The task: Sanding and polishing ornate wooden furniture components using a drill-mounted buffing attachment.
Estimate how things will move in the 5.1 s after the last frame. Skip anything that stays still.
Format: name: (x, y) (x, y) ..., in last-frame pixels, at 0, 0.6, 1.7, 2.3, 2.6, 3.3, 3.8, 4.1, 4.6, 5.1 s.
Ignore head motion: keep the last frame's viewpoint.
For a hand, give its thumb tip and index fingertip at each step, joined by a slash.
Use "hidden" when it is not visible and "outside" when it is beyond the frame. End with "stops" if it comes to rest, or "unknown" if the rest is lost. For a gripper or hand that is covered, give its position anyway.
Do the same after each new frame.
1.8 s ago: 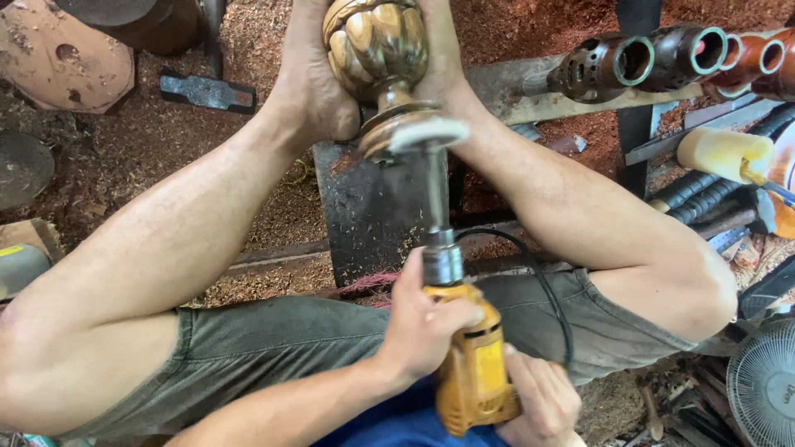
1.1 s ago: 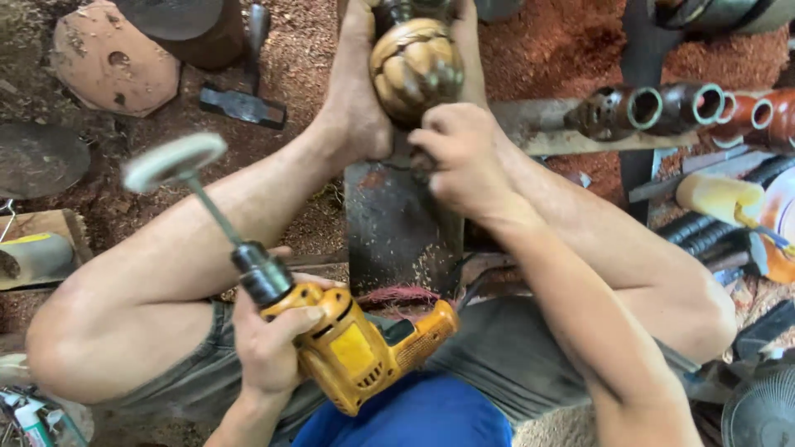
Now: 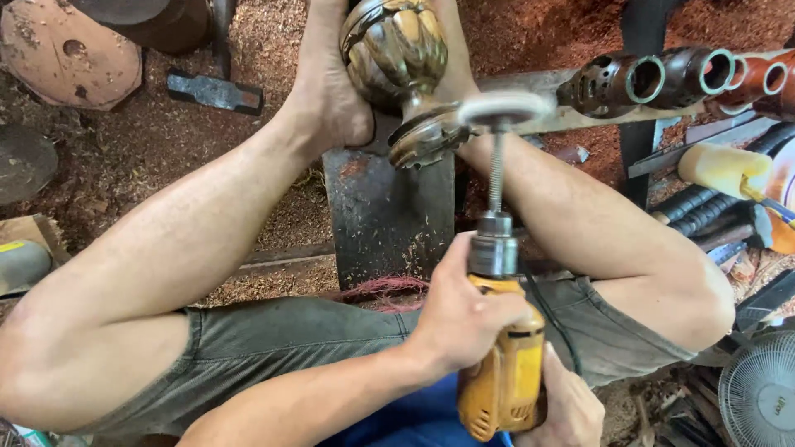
yellow drill with buffing wheel: (499, 328) (474, 336) (432, 340) (440, 349) (341, 333) (379, 345) (497, 315) (503, 319) (472, 325) (450, 332)
carved glossy wooden urn-shaped piece: (395, 52) (395, 52) (395, 52) (395, 52) (395, 52) (382, 54) (373, 50) stops
left hand: (524, 308)/(499, 262) (490, 312)/(468, 277) (437, 316)/(423, 278) (442, 327)/(426, 286) (342, 317)/(316, 254) (379, 319)/(362, 250) (500, 290)/(475, 250) (504, 292)/(479, 256) (476, 300)/(453, 261) (442, 305)/(427, 258)
right hand: (512, 384)/(546, 344) (494, 390)/(520, 343) (482, 404)/(485, 341) (485, 403)/(494, 349) (426, 242)/(409, 185) (422, 162)/(443, 106) (529, 368)/(556, 326) (538, 368)/(560, 327) (500, 373)/(530, 330) (486, 380)/(498, 331)

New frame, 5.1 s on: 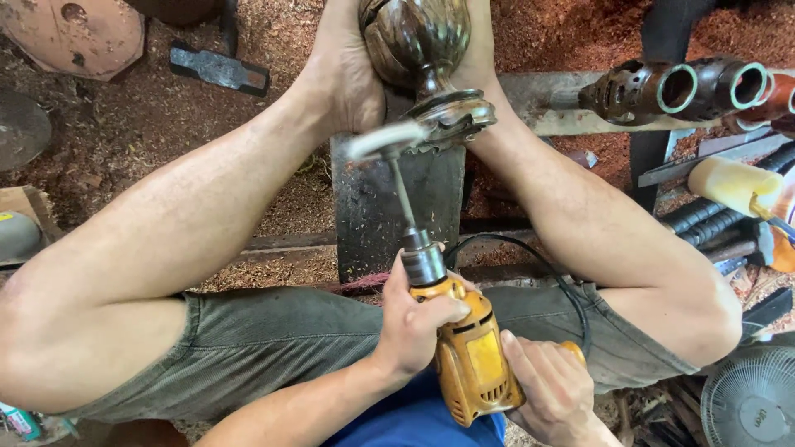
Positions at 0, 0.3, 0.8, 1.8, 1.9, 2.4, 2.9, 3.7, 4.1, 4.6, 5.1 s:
yellow drill with buffing wheel: (462, 328) (467, 332) (492, 317) (375, 320) (360, 318) (382, 329) (430, 322) (476, 319) (459, 319) (373, 289) (399, 295)
carved glossy wooden urn-shaped piece: (415, 37) (415, 37) (415, 37) (415, 37) (408, 26) (416, 50) (404, 24) (404, 24) (404, 24) (404, 24) (424, 75)
left hand: (458, 301)/(443, 252) (466, 307)/(452, 258) (503, 290)/(484, 246) (367, 303)/(343, 244) (348, 307)/(320, 243) (377, 304)/(360, 236) (424, 298)/(404, 235) (461, 286)/(447, 229) (441, 290)/(431, 241) (351, 262)/(350, 248) (409, 307)/(417, 274)
right hand: (492, 378)/(510, 330) (496, 377)/(518, 334) (496, 373)/(537, 330) (435, 190)/(429, 120) (427, 145)/(400, 98) (430, 157)/(454, 117) (407, 56)/(415, 13) (389, 160)/(401, 141) (396, 149)/(412, 136) (397, 64)/(422, 63) (450, 20)/(480, 9)

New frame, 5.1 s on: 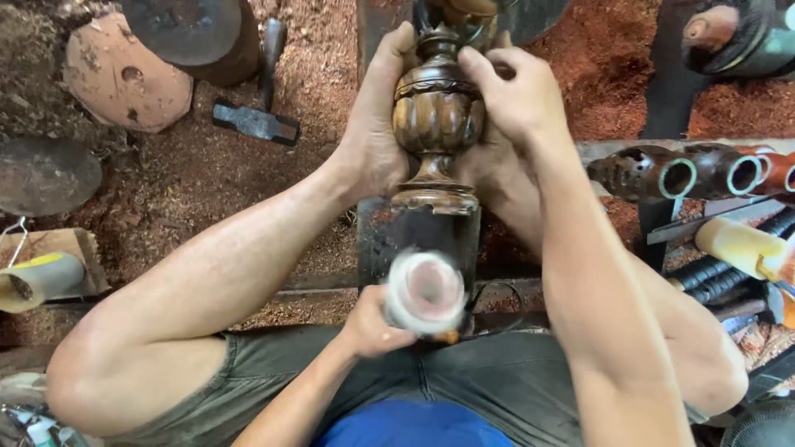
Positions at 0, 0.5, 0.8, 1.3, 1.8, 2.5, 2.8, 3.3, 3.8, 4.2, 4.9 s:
yellow drill with buffing wheel: (407, 318) (409, 312) (391, 302) (375, 301) (373, 314) (373, 314) (373, 314) (373, 314) (373, 314) (373, 314) (370, 322)
carved glossy wooden urn-shaped piece: (439, 114) (435, 133) (433, 135) (437, 135) (435, 135) (448, 234) (413, 204) (437, 123) (433, 94) (414, 89) (445, 91)
left hand: (418, 332)/(426, 299) (421, 313)/(425, 280) (400, 293)/(400, 270) (380, 271)/(367, 257) (424, 47)/(384, 15) (340, 217)/(367, 198) (313, 194)/(332, 188) (368, 90)/(358, 106) (354, 98)/(343, 79) (344, 107)/(333, 85) (391, 310)/(378, 292)
right hand: (464, 64)/(492, 51) (481, 115)/(469, 94) (469, 130)/(469, 92) (450, 226)/(482, 185) (429, 223)/(439, 203) (601, 292)/(659, 136) (516, 226)/(547, 148) (516, 131)/(531, 107) (514, 93)/(521, 95) (511, 94)/(523, 91) (414, 364)/(425, 305)

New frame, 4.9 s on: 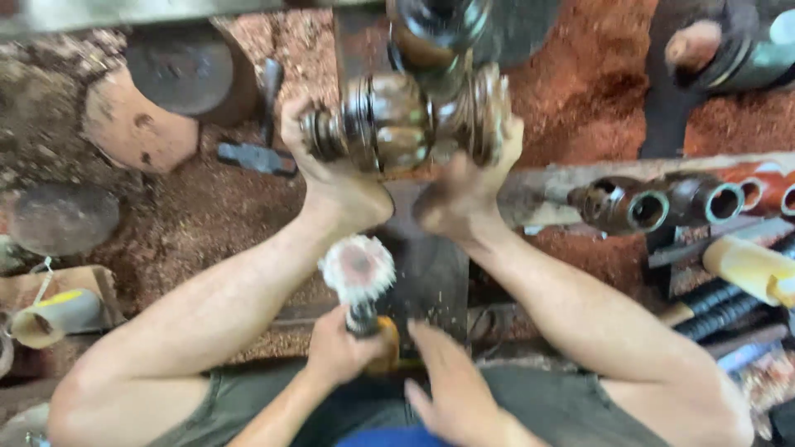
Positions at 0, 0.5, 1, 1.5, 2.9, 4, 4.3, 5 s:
yellow drill with buffing wheel: (373, 340) (393, 313) (428, 305) (399, 315) (404, 322) (424, 319) (421, 322) (406, 319)
left hand: (385, 329)/(374, 312) (409, 293)/(401, 260) (449, 282)/(434, 256) (417, 290)/(403, 250) (421, 294)/(406, 252) (447, 291)/(431, 264) (444, 297)/(428, 272) (420, 298)/(406, 265)
right hand: (409, 382)/(416, 323) (442, 377)/(441, 322) (455, 371)/(469, 316) (443, 371)/(443, 319) (441, 372)/(446, 321) (449, 368)/(465, 318) (445, 370)/(463, 323) (440, 365)/(445, 317)

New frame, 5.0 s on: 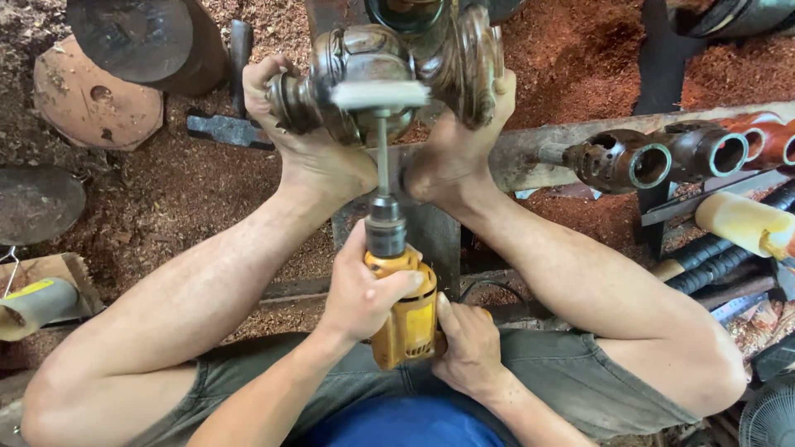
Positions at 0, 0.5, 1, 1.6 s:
yellow drill with buffing wheel: (400, 296) (409, 300) (417, 293) (398, 303)
left hand: (413, 276)/(399, 241) (427, 280)/(415, 244) (435, 274)/(425, 243) (414, 282)/(404, 248)

